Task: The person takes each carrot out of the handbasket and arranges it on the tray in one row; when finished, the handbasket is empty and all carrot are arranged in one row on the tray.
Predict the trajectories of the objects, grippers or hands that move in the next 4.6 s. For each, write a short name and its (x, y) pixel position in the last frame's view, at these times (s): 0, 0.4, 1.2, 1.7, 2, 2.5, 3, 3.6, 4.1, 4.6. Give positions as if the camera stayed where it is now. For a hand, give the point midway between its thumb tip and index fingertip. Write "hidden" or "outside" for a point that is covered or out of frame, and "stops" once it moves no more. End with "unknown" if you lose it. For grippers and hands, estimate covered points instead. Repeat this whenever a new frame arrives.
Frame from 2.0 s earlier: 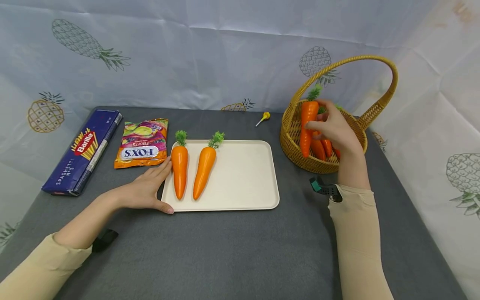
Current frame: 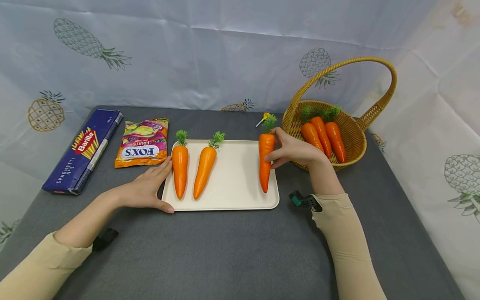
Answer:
dark orange toy carrot: (265, 160) (253, 163) (239, 165) (230, 166) (227, 167) (222, 168) (218, 168) (215, 168) stops
right hand: (266, 146) (254, 149) (239, 152) (231, 153) (227, 155) (222, 155) (219, 155) (214, 154) stops

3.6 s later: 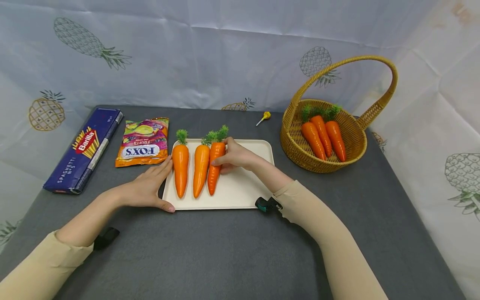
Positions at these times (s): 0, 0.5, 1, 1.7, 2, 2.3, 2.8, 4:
right hand: (215, 154) (215, 151) (214, 154) (215, 151) (218, 144) (221, 136) (239, 117) (318, 95)

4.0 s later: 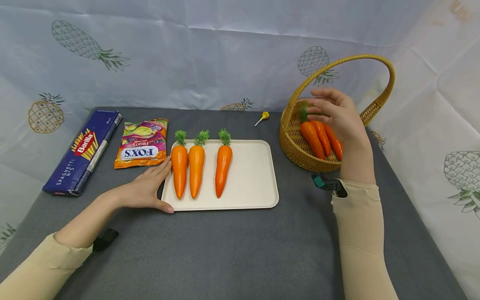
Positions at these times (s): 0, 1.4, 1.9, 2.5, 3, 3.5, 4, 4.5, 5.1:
orange toy carrot: (312, 139) (312, 139) (312, 139) (309, 138) (310, 135) (316, 127) (318, 123) (310, 130) (298, 144)
right hand: (315, 95) (320, 120) (318, 126) (311, 136) (313, 129) (320, 117) (325, 109) (314, 116) (305, 128)

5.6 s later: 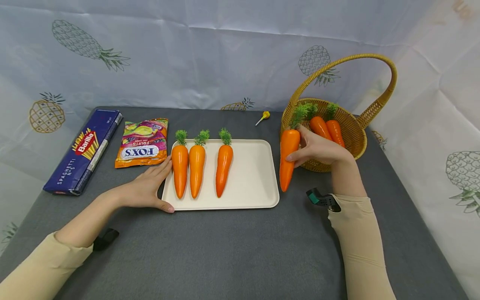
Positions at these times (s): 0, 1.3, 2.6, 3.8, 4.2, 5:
dark orange toy carrot: (223, 168) (223, 168) (223, 168) (216, 168) stops
orange toy carrot: (288, 157) (256, 165) (240, 171) (229, 169) stops
right hand: (288, 145) (254, 155) (237, 160) (228, 158) stops

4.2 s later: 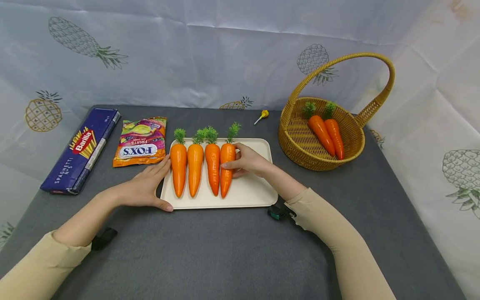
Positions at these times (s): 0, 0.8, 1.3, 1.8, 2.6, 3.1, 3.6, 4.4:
right hand: (224, 157) (224, 157) (225, 155) (228, 153) (239, 145) (257, 130) (286, 114) (328, 102)

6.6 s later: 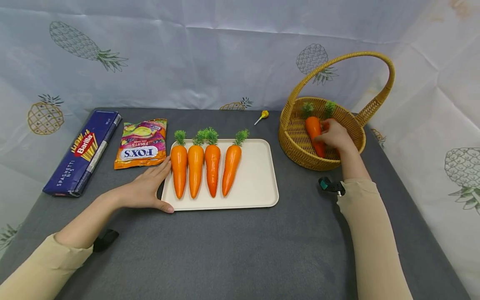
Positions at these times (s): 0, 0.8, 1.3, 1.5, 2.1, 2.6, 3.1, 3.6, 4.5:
dark orange toy carrot: (315, 135) (321, 122) (321, 119) (317, 121) (304, 136) (294, 148) (280, 154) (267, 156) (251, 165)
right hand: (320, 130) (326, 113) (325, 106) (320, 110) (307, 125) (296, 134) (281, 141) (267, 147) (250, 156)

